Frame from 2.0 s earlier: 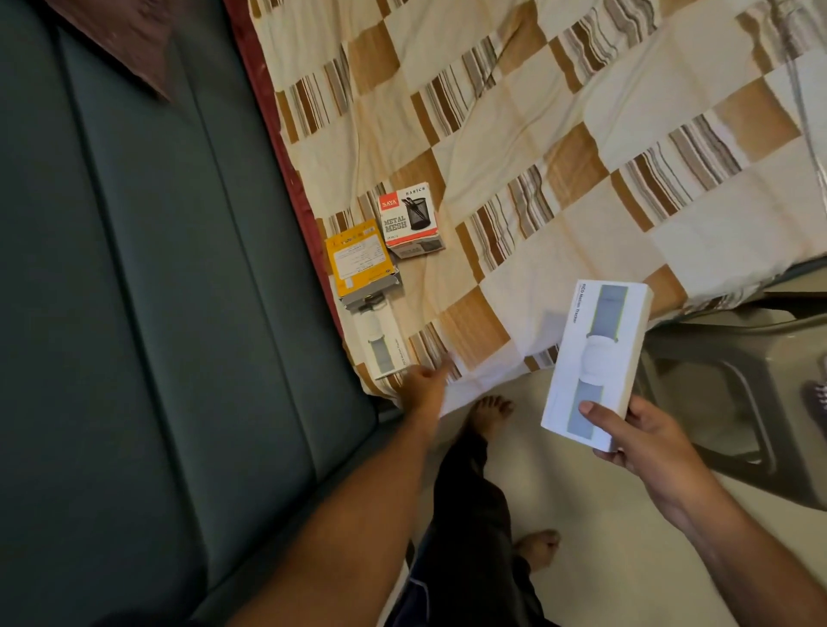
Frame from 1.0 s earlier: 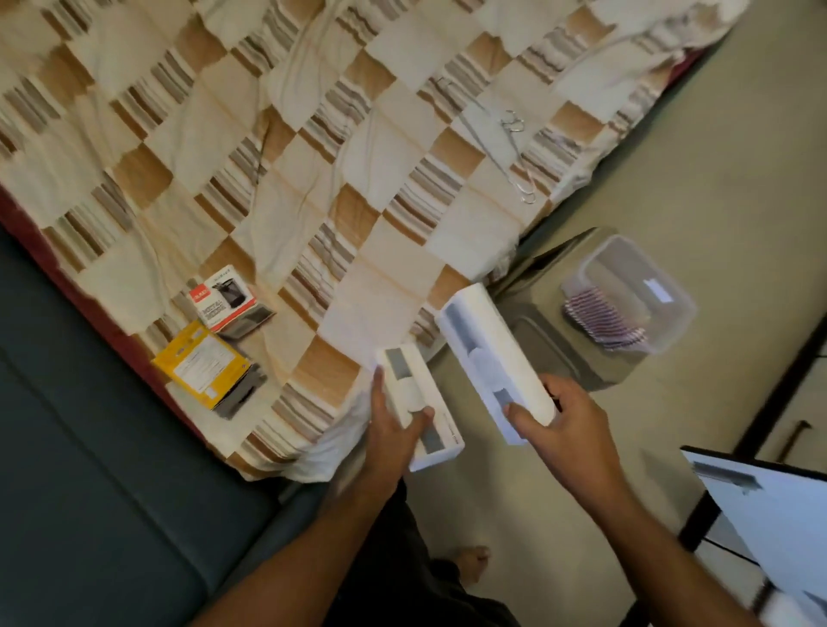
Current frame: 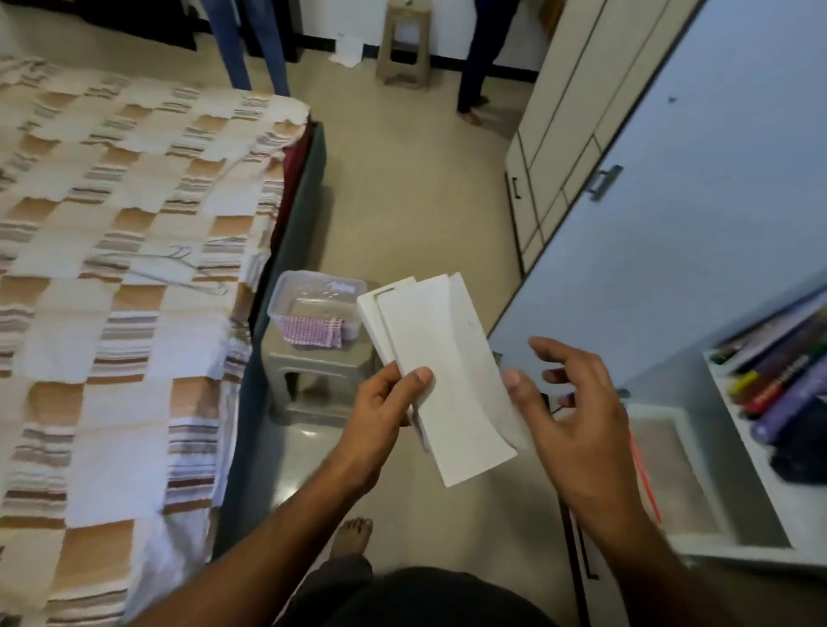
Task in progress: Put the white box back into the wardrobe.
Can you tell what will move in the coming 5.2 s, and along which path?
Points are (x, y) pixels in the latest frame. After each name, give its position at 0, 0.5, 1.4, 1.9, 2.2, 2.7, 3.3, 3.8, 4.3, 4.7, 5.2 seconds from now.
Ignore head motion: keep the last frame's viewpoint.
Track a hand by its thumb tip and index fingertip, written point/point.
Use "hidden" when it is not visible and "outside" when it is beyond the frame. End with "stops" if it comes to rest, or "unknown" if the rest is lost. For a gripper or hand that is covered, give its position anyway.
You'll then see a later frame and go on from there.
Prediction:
white tracker box with strap picture: (447, 378) (515, 360) (516, 356) (569, 339) (703, 359) outside outside outside outside outside outside
white tracker box with strap picture: (384, 336) (467, 296) (472, 305) (516, 364) (656, 298) outside outside outside outside outside outside
left hand: (428, 372)/(434, 367) (499, 351)/(507, 348) (493, 367)/(513, 355) (547, 346)/(561, 348) (680, 349)/(674, 352) outside outside outside outside outside outside
right hand: (507, 377)/(524, 345) (538, 365)/(561, 348) (538, 362)/(553, 342) (591, 411)/(632, 370) (740, 454)/(759, 412) outside outside outside outside outside outside

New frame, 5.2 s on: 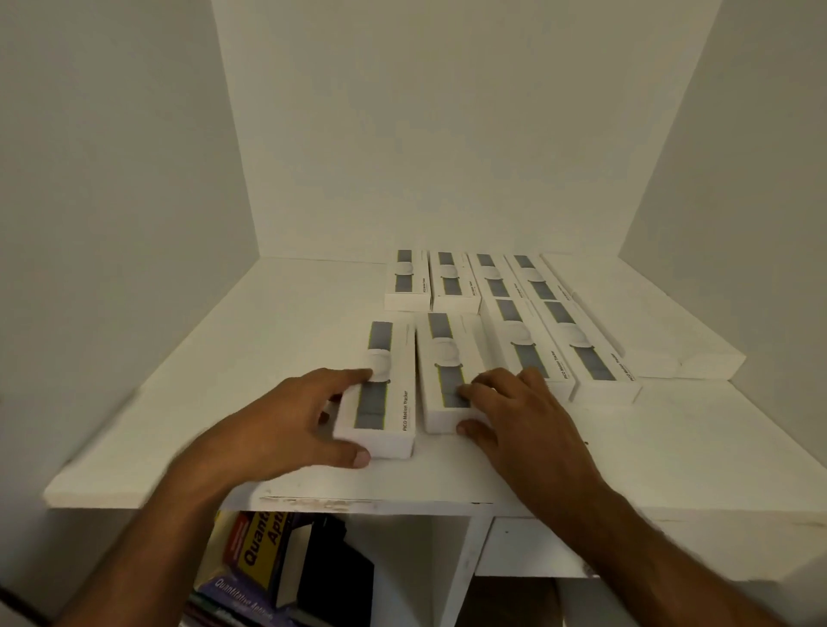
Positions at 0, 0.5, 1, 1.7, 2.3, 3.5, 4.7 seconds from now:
white tracker box with strap picture: (450, 366) (465, 340) (466, 352) stops
white tracker box with strap picture: (379, 383) (412, 339) (414, 355) stops
left hand: (371, 457)/(378, 373) (402, 383)/(402, 329) (413, 377)/(379, 298) unknown
right hand: (458, 445)/(464, 409) (471, 371)/(468, 355) (470, 358)/(483, 348) unknown

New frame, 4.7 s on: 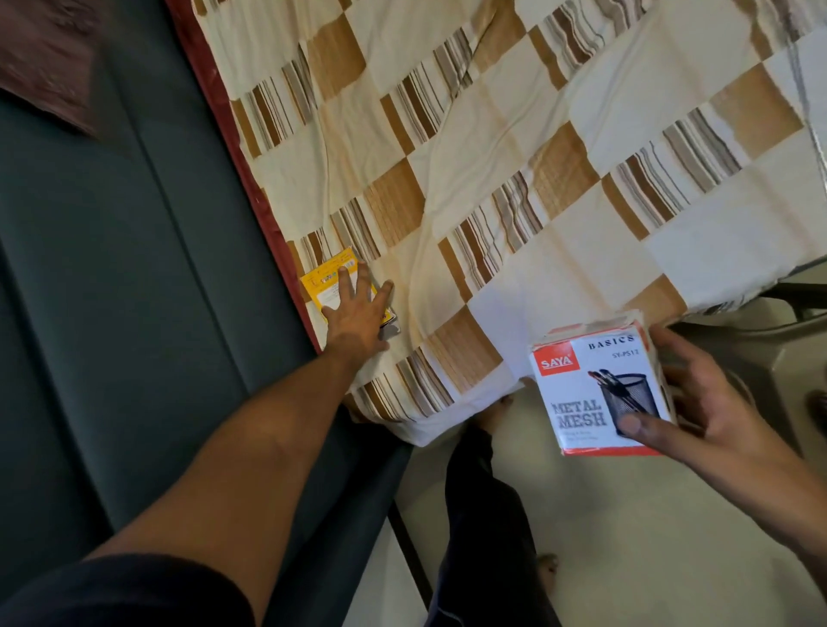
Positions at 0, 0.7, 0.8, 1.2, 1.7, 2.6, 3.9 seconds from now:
red and white Saya metal mesh box: (601, 388) (621, 423) (621, 425) (662, 443) outside hidden hidden
yellow and grey box: (344, 292) (347, 294) (348, 293) (340, 308) (546, 407) hidden hidden
left hand: (388, 348)/(385, 286) (358, 352)/(395, 298) (360, 351)/(398, 298) (363, 356)/(389, 302) (598, 380)/(548, 344) unknown
right hand: (628, 432)/(650, 324) (652, 482)/(669, 362) (642, 474)/(668, 369) (671, 479)/(695, 393) outside unknown

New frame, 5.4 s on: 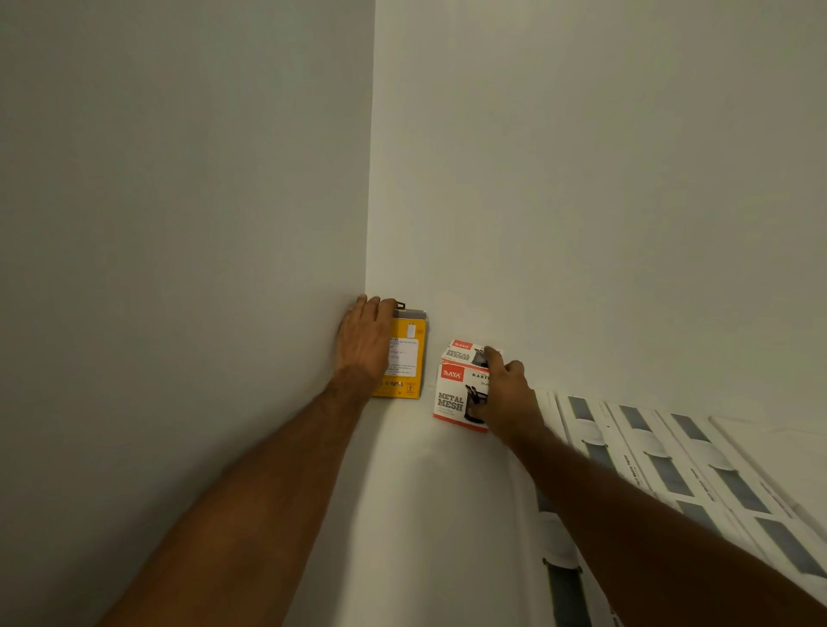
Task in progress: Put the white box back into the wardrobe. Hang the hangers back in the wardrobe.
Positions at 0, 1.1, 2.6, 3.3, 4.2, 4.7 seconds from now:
red and white Saya metal mesh box: (465, 387) (457, 384) (460, 404) stops
yellow and grey box: (399, 353) (395, 353) (383, 362) stops
left hand: (385, 337)/(387, 299) (403, 353)/(410, 298) (447, 534)/(425, 546) unknown
right hand: (463, 408)/(485, 354) (465, 397)/(481, 348) outside unknown

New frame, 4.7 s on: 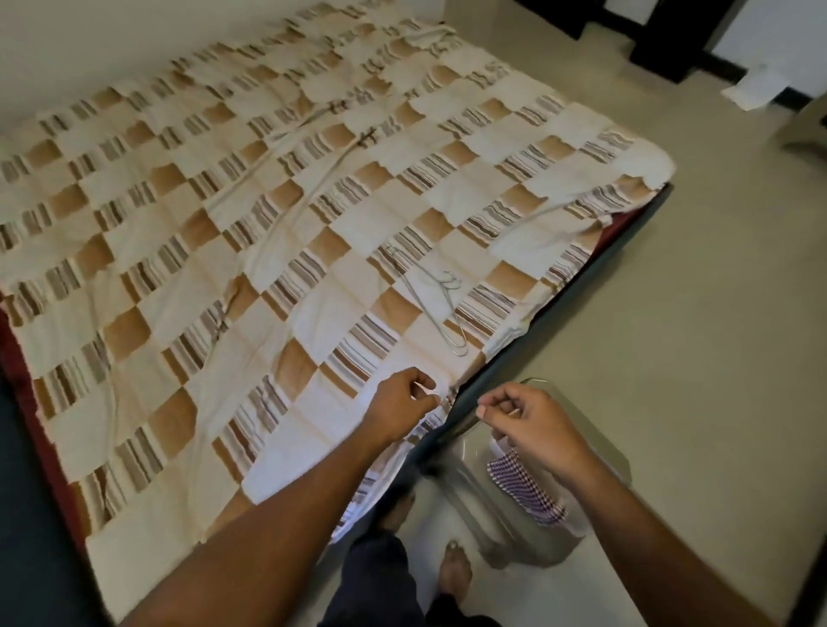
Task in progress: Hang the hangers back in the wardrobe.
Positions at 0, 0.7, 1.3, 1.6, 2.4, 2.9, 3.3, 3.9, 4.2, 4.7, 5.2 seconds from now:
metal wire hangers: (433, 297) (426, 293) (512, 352) outside hidden hidden hidden hidden hidden hidden hidden
left hand: (438, 396)/(433, 388) (461, 320)/(449, 319) (523, 401)/(516, 397) outside unknown
right hand: (479, 412)/(480, 408) (500, 404)/(500, 398) (564, 437)/(564, 429) outside unknown

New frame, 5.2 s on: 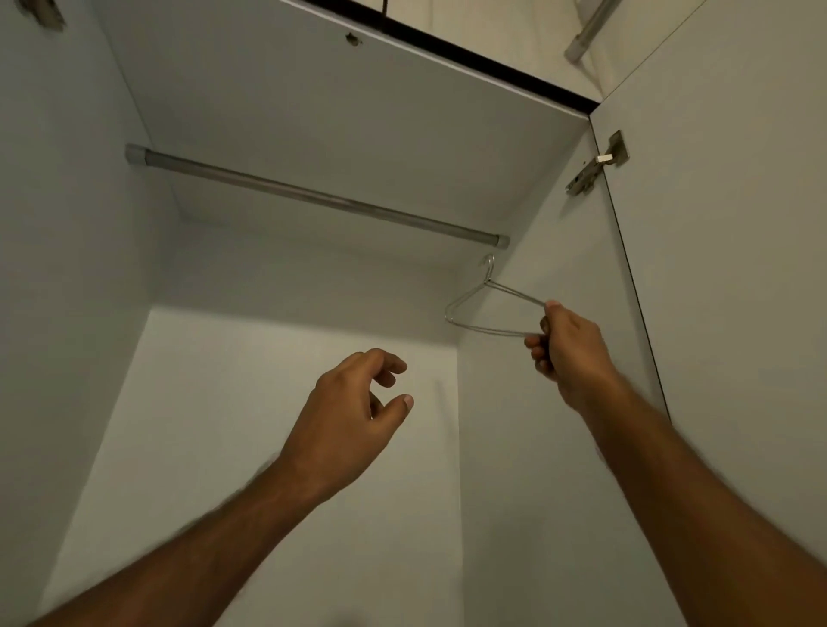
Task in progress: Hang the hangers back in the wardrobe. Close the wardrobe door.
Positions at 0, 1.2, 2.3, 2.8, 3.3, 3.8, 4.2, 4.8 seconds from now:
metal wire hangers: (494, 308) (492, 276) hidden hidden hidden (575, 214) stops
left hand: (409, 391)/(403, 363) (393, 398)/(394, 370) unknown
right hand: (552, 301)/(540, 326) (536, 245)/(521, 265) unknown

